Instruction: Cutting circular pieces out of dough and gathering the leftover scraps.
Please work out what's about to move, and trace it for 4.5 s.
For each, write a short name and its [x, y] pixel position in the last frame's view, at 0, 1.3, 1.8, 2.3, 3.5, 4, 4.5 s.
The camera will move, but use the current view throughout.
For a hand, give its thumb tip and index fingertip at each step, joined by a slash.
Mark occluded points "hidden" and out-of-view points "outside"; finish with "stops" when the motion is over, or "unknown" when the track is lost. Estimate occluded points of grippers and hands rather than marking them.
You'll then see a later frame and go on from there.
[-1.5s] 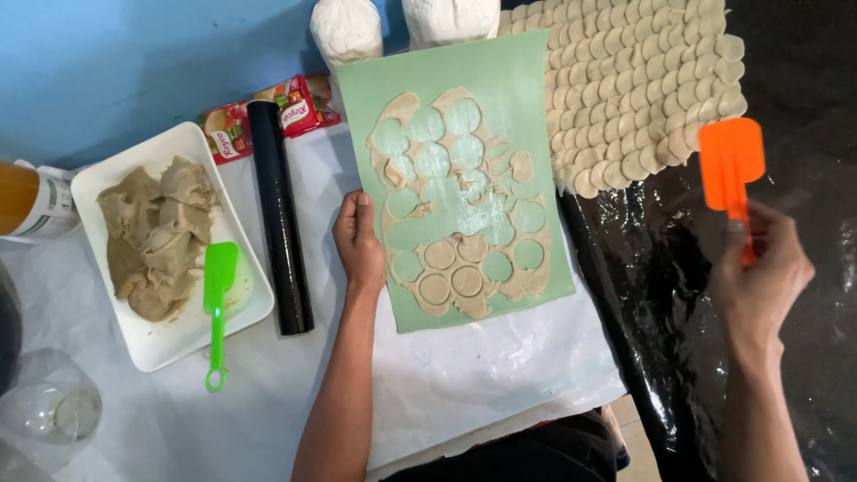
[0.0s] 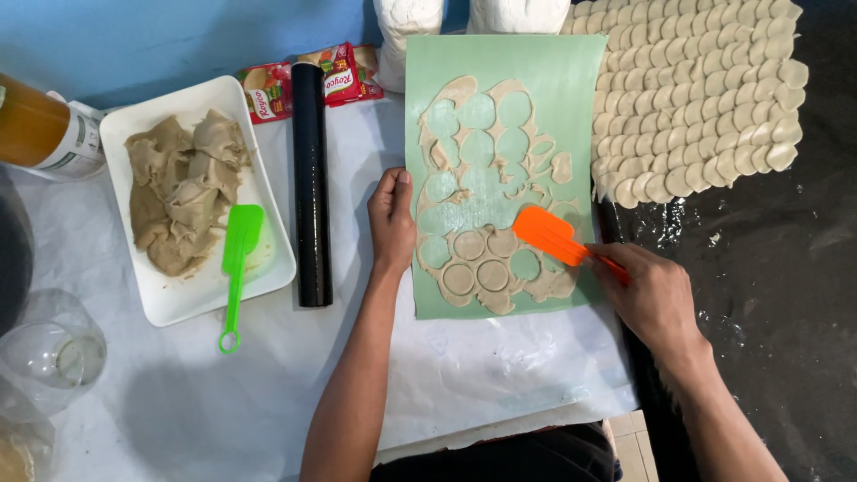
orange spatula: [557, 240] [558, 242] [592, 208] [541, 235] [587, 259] [587, 246] [605, 245]
round dough piece: [501, 242] [510, 238] [530, 223] stops
right hand: [592, 265]/[594, 247] [595, 261]/[594, 256] [618, 240]/[628, 227] [573, 267]/[577, 256] [619, 299]/[624, 280] [612, 286]/[619, 266] [628, 288]/[637, 270]

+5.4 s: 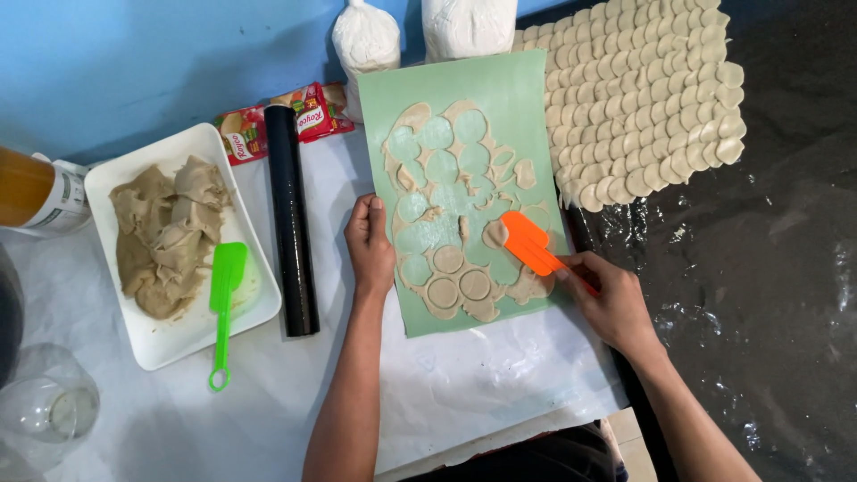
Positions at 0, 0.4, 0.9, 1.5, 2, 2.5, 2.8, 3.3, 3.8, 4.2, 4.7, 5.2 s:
orange spatula: [534, 248] [582, 229] [695, 221] [619, 234] [637, 231] [498, 256] [497, 256] [492, 271] [511, 254] [496, 257] [480, 256] [473, 253]
round dough piece: [495, 234] [548, 204] [671, 183] [584, 209] [573, 211] stops
right hand: [561, 274]/[563, 263] [607, 263]/[601, 260] [707, 256]/[705, 252] [642, 266]/[644, 258] [663, 281]/[664, 256] [538, 291]/[533, 270] [535, 289]/[529, 272] [539, 305]/[529, 285] [546, 292]/[545, 274] [532, 289]/[527, 268] [515, 286]/[511, 258] [508, 281]/[506, 257]

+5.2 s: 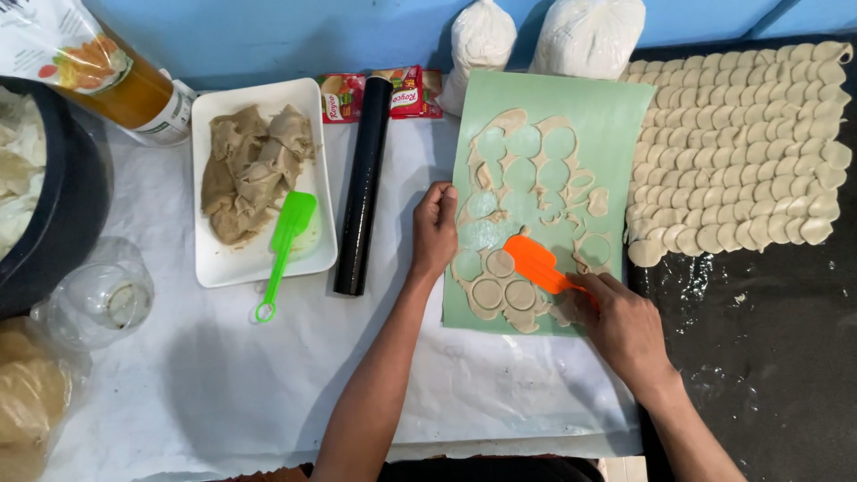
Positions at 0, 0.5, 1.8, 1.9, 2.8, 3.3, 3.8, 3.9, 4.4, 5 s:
orange spatula: [540, 266] [542, 266] [699, 288] [715, 291] [735, 284] [589, 308] [540, 338] [539, 335] [530, 331] [531, 329]
green plastic sheet with dough cutouts: [544, 205] [545, 208] [549, 214] [550, 214] [547, 224] [517, 228] [489, 219] [490, 219] [486, 216] [486, 213]
round dough piece: [499, 262] [502, 264] [664, 256] [680, 257] [671, 249] stops
left hand: [453, 190]/[462, 198] [455, 192]/[465, 201] [459, 196]/[471, 201] [460, 195]/[469, 203] [461, 216]/[471, 197] [425, 242]/[431, 224] [414, 255]/[417, 236] stops
right hand: [569, 303]/[572, 279] [574, 299]/[576, 277] [717, 329]/[723, 322] [732, 333]/[736, 326] [752, 350]/[763, 320] [621, 356]/[622, 327] [582, 381]/[575, 352] [579, 380]/[573, 349] [569, 373]/[563, 345] [566, 362]/[566, 341]

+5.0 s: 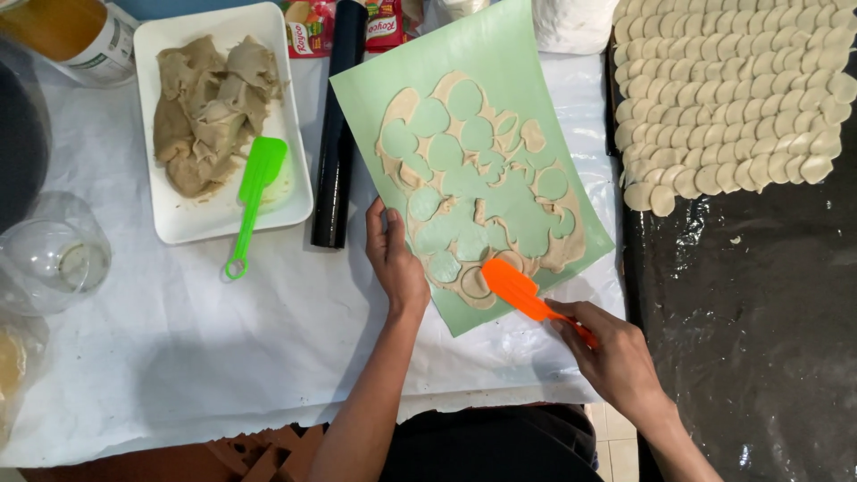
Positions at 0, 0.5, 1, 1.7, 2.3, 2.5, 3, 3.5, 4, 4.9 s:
orange spatula: [520, 292] [514, 295] [596, 277] [724, 246] [710, 257] [668, 266] [671, 264] [654, 278] [619, 267] [597, 267]
green plastic sheet with dough cutouts: [471, 166] [474, 166] [480, 186] [492, 230] [492, 213] [509, 227] [479, 262] [466, 251] [456, 245] [457, 243]
round dough piece: [475, 283] [473, 284] [561, 256] [699, 204] [705, 211] stops
round dough piece: [508, 261] [508, 261] [508, 261] [508, 261] [508, 261] [508, 261] [508, 261] [508, 261] [508, 261] [557, 238]
left hand: [392, 214]/[395, 193] [394, 214]/[397, 195] [398, 225]/[400, 205] [415, 261]/[420, 239] [410, 258]/[418, 237] [441, 275]/[439, 235] [431, 325]/[455, 298] [493, 335]/[513, 299] [486, 329]/[497, 292] [481, 327]/[493, 294]
right hand: [556, 325]/[556, 303] [553, 325]/[548, 305] [624, 320]/[616, 306] [735, 290]/[738, 277] [720, 314]/[736, 287] [681, 319]/[693, 295] [688, 321]/[692, 297] [675, 333]/[687, 310] [638, 323]/[646, 294] [623, 312]/[623, 293]

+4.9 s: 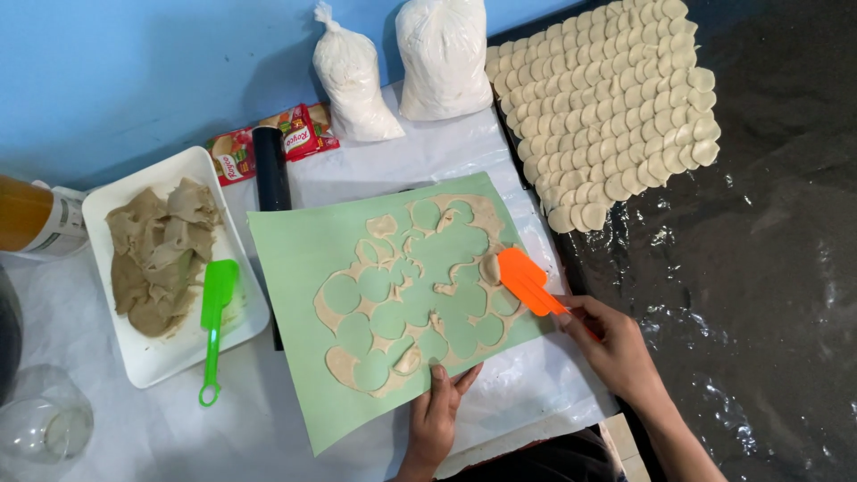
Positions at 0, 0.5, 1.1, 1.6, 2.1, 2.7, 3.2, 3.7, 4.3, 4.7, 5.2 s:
orange spatula: [530, 285] [538, 287] [563, 282] [547, 283] [523, 256] [530, 278] [524, 279] [534, 284] [529, 270] [529, 271] [519, 274]
round dough piece: [491, 269] [498, 265] [506, 258] [501, 254] [479, 260] [479, 260] [479, 260] [479, 260] [479, 260] [478, 269] [477, 267]
right hand: [563, 320]/[561, 302] [574, 324]/[560, 314] [592, 317]/[595, 300] [577, 319]/[582, 304] [555, 296]/[555, 276] [559, 315]/[564, 300] [555, 316]/[556, 299] [566, 321]/[569, 304] [564, 301]/[567, 285] [573, 295]/[568, 280] [554, 294]/[557, 284]

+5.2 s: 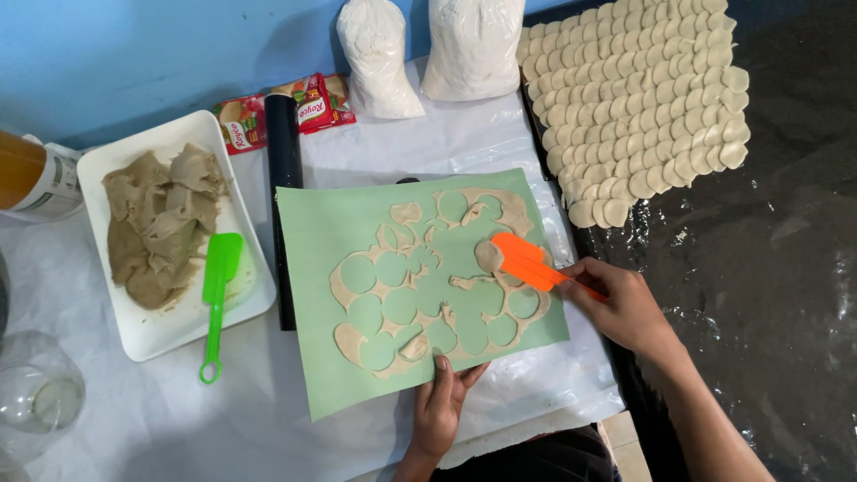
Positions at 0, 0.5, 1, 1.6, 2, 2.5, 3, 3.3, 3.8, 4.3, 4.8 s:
orange spatula: [530, 265] [522, 251] [535, 248] [545, 261] [633, 242] [670, 231] [689, 219] [536, 274] [580, 259] [561, 248] [587, 234]
green plastic sheet with dough cutouts: [422, 284] [424, 284] [442, 271] [442, 271] [442, 271] [442, 271] [442, 271] [442, 271] [431, 267] [434, 260] [424, 286]
round dough piece: [489, 256] [487, 227] [501, 228] [510, 238] [601, 212] [634, 201] stops
left hand: [443, 360]/[452, 327] [443, 360]/[454, 330] [442, 362]/[441, 367] [513, 264]/[503, 263] [506, 276]/[499, 261] [499, 279]/[497, 272] [481, 278]/[490, 259] [455, 290]/[455, 274] [319, 333]/[308, 327] [319, 332]/[344, 325] [293, 275]/[311, 289]
right hand: [566, 288]/[569, 277] [556, 277]/[545, 280] [571, 280]/[560, 280] [580, 294]/[568, 292] [657, 283]/[653, 279] [684, 269]/[691, 260] [706, 298]/[714, 252] [574, 324]/[570, 296] [607, 306]/[608, 281] [582, 291]/[586, 271] [602, 283]/[610, 261]

